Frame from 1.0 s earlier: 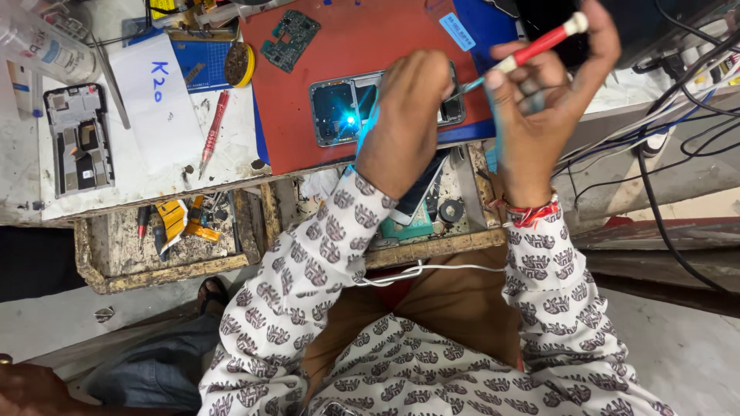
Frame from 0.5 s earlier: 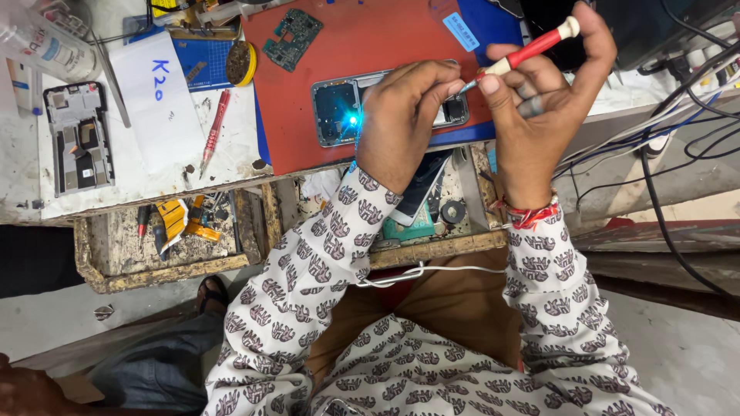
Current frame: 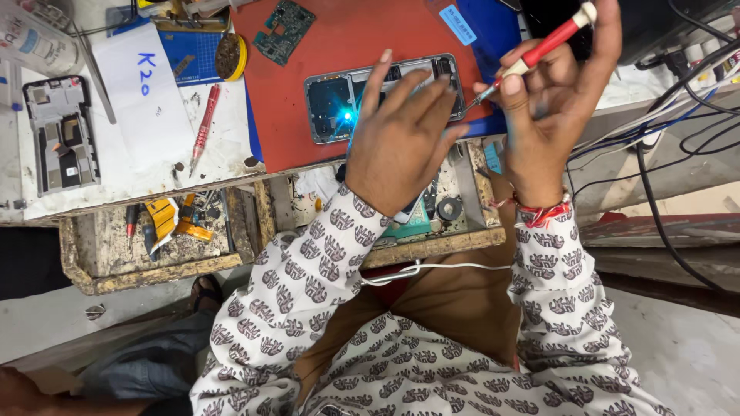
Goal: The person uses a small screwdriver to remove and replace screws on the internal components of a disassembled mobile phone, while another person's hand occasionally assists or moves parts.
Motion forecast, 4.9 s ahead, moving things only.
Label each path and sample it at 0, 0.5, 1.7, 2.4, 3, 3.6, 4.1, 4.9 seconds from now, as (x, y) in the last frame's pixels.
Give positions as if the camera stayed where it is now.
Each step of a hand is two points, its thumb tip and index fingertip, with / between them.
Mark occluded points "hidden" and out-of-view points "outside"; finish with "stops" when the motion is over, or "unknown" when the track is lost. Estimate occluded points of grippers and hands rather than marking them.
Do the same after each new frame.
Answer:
red and white screwdriver: (534, 55) (527, 63) (490, 54) (488, 60) (528, 37) (510, 28) (518, 22) (536, 13)
left hand: (460, 128)/(449, 92) (459, 127)/(446, 103) (454, 127)/(440, 99) (454, 128)/(441, 98) (458, 124)/(444, 99) (417, 70)/(415, 65) (422, 89)/(418, 60) (366, 143)/(296, 71)
right hand: (508, 71)/(605, 21) (502, 83)/(585, 34) (474, 92)/(529, 16) (460, 93)/(521, 24) (506, 60)/outside (479, 40)/outside (493, 33)/outside (513, 37)/outside

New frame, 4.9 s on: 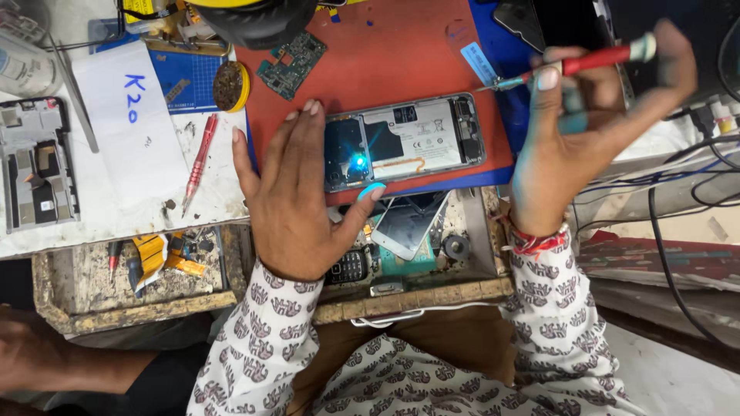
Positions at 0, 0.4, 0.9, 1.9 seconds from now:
red and white screwdriver: (569, 66) (521, 72) (489, 66) (437, 82)
left hand: (380, 184)/(311, 108) (379, 193)/(286, 101) (376, 190)/(275, 131) (379, 201)/(266, 138)
right hand: (542, 86)/(642, 60) (522, 70)/(553, 54) (494, 72)/(507, 59) (482, 110)/(441, 83)

